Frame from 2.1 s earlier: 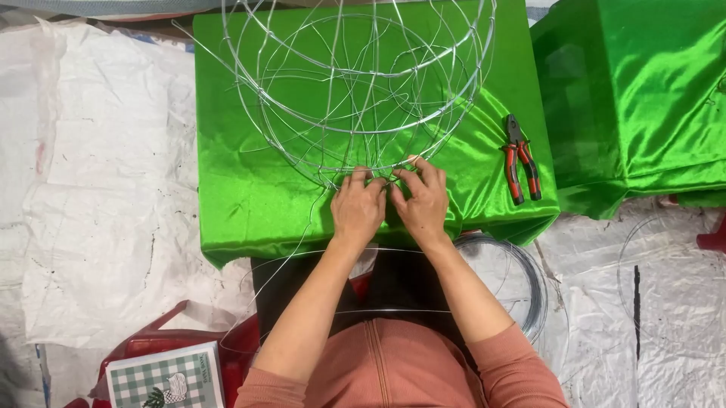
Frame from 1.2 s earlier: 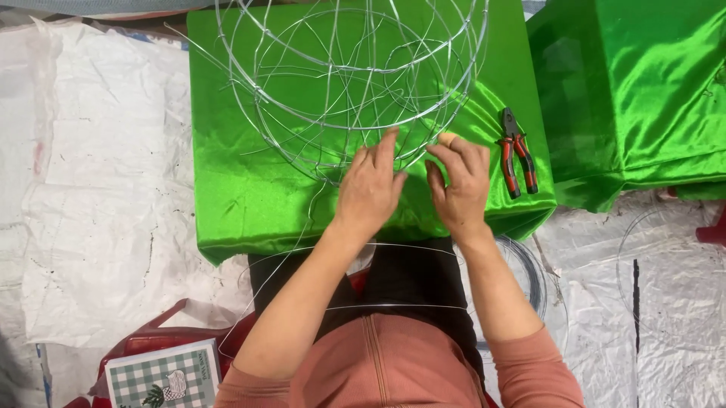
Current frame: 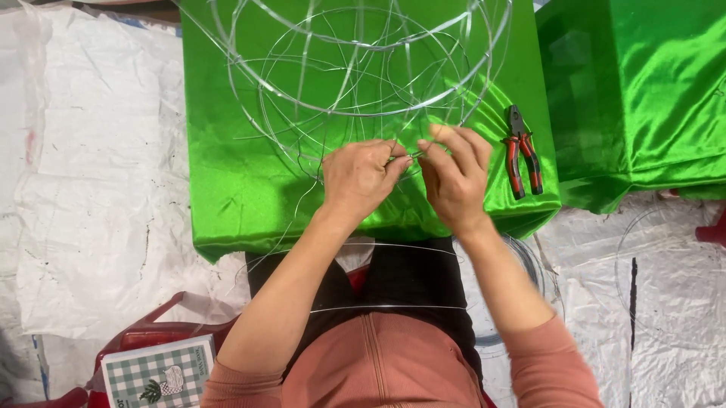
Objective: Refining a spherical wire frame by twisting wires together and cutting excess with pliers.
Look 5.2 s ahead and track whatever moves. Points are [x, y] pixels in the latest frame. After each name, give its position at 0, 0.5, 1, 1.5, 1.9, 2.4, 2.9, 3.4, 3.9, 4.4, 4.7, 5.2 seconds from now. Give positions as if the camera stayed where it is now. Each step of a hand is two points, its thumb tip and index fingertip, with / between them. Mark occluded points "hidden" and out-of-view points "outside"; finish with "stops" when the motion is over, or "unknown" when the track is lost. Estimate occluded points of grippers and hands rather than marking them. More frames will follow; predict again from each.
spherical wire frame: [358, 48] [354, 49] [368, 55] [369, 64] [368, 62] [374, 55] [361, 61] [365, 59] [359, 51] [358, 57] stops
left hand: [409, 155]/[400, 162] [412, 164]/[387, 169] [394, 194]/[384, 170] [390, 189]/[383, 185] [387, 191]/[380, 186] [405, 172]/[393, 160] [400, 171]/[393, 171] [394, 198]/[396, 181] [382, 187]/[376, 181] [375, 197]/[375, 183] [384, 190]/[376, 165] [388, 182]/[380, 154]
right hand: [422, 148]/[418, 138] [398, 175]/[406, 173] [406, 173]/[406, 169] [414, 177]/[413, 169] [415, 178]/[432, 163] [417, 158]/[417, 149] [438, 144]/[437, 144] [401, 197]/[397, 192] [400, 169]/[389, 170] [416, 159]/[407, 162] [401, 174]/[392, 167] [403, 193]/[401, 187]

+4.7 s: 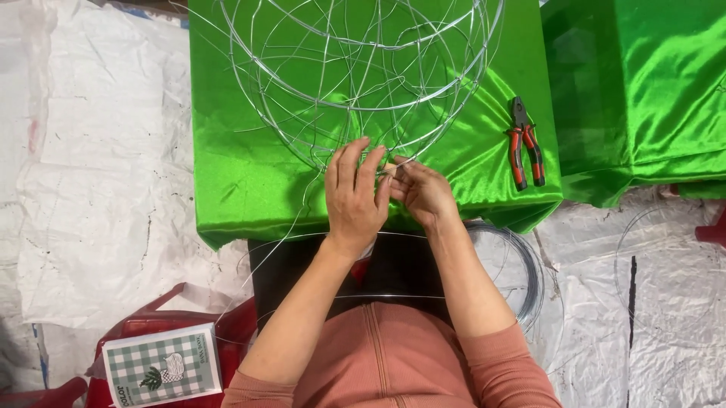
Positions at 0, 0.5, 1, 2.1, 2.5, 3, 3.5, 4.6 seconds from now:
left hand: [390, 174]/[384, 149] [395, 168]/[387, 140] [402, 156]/[396, 150] [379, 187]/[383, 176] [274, 153]/[237, 127] [325, 186]/[313, 167] [344, 196]/[327, 166] [365, 208]/[352, 173]
right hand: [405, 164]/[397, 158] [408, 181]/[406, 176] [420, 141]/[403, 141] [406, 161]/[400, 152] [497, 110]/[509, 83] [449, 141]/[447, 121] [397, 179]/[397, 168] [370, 172]/[382, 170]

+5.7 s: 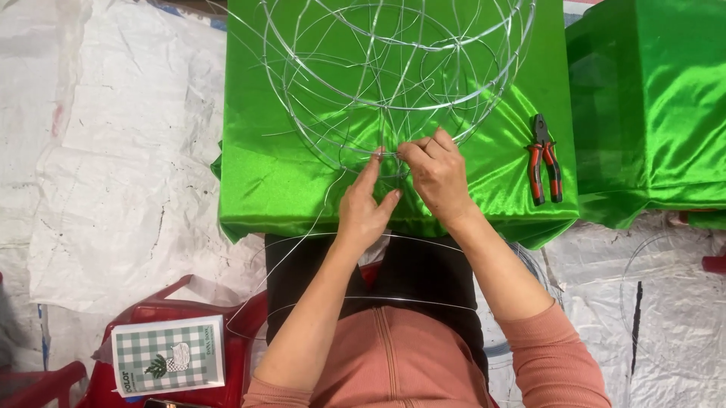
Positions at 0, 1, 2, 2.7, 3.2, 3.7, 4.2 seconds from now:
spherical wire frame: [397, 48] [402, 50] [402, 50] [398, 33] [400, 28] stops
left hand: [397, 196]/[378, 154] [344, 203]/[343, 182] [383, 197]/[365, 160] [390, 184]/[381, 134] [394, 194]/[390, 146] [418, 157]/[399, 92] [369, 171]/[364, 129]
right hand: [403, 148]/[401, 154] [445, 187]/[445, 176] [442, 180]/[441, 168] [406, 102]/[398, 111] [422, 99]/[402, 112] [407, 104]/[406, 117] [411, 102]/[411, 106]

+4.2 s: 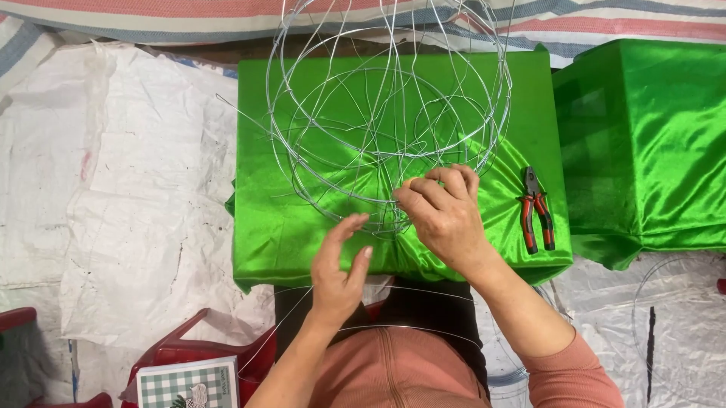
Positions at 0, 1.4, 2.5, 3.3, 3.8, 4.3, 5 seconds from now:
left hand: [365, 248]/[359, 214] [324, 251]/[329, 235] [314, 230]/[297, 202] [376, 104]/[327, 31] [271, 184]/[246, 160] [292, 186]/[280, 167] [298, 117]/[288, 91]
right hand: [398, 194]/[400, 195] [470, 232]/[468, 220] [500, 201]/[534, 171] [518, 132]/[550, 97] [487, 198]/[505, 175] [478, 212]/[493, 191] [492, 173]/[494, 155]

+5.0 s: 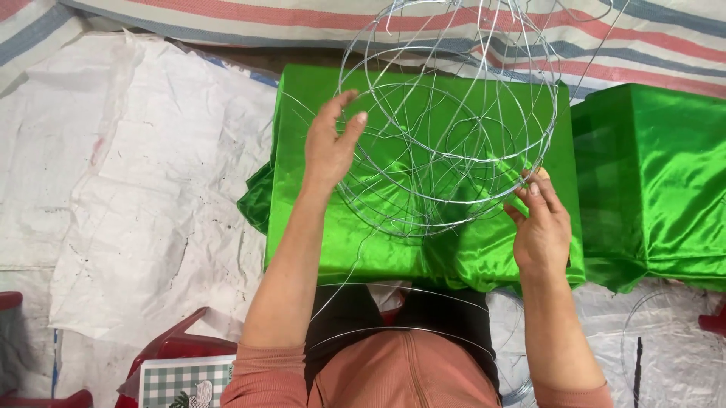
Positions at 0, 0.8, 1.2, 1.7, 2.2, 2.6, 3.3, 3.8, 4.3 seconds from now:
spherical wire frame: [447, 113] [414, 94] [409, 93] [409, 93] [403, 88] [412, 87] [418, 73] [419, 76] [422, 68]
left hand: [363, 118]/[354, 94] [387, 178]/[359, 137] [360, 228]/[346, 201] [378, 290]/[376, 260] [394, 217]/[395, 201] [409, 210]/[401, 217] [429, 186]/[433, 183] [442, 186]/[441, 189] [440, 180]/[441, 182]
right hand: [533, 187]/[533, 172] [515, 93]/[515, 79] [518, 155]/[536, 134] [409, 250]/[405, 236] [410, 250]/[404, 235] [413, 231]/[409, 219] [414, 208]/[410, 195] [440, 207]/[429, 197] [443, 233]/[430, 207]

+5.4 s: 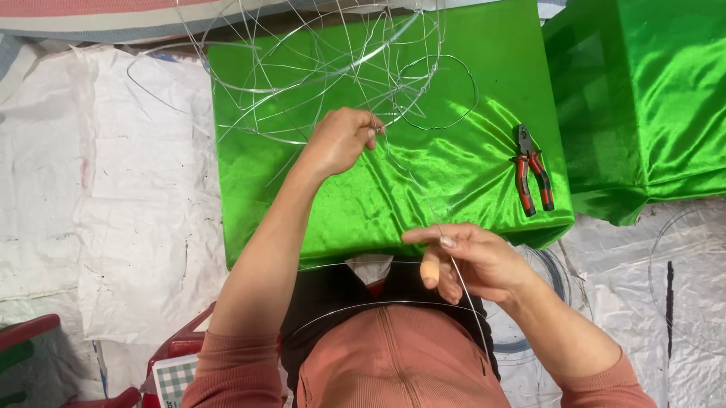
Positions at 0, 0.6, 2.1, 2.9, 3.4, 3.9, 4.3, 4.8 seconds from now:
spherical wire frame: [318, 39] [313, 45] [309, 42] [316, 40] [313, 32] [308, 39] [309, 44] [314, 70]
red and black pliers: [530, 164] [530, 164] [530, 164] [393, 174] [403, 159] [396, 168] [402, 175] [382, 208]
left hand: [372, 138]/[383, 137] [367, 142]/[377, 137] [358, 140]/[376, 109] [345, 131]/[365, 110] [356, 117]/[367, 96] [345, 121]/[354, 116] [348, 119]/[361, 121] [332, 169]/[337, 166]
right hand: [442, 242]/[404, 236] [536, 200]/[476, 214] [531, 177]/[538, 176] [408, 205]/[401, 188] [419, 185]/[409, 167] [414, 188]/[402, 173] [418, 211]/[402, 183] [398, 240]/[382, 215]

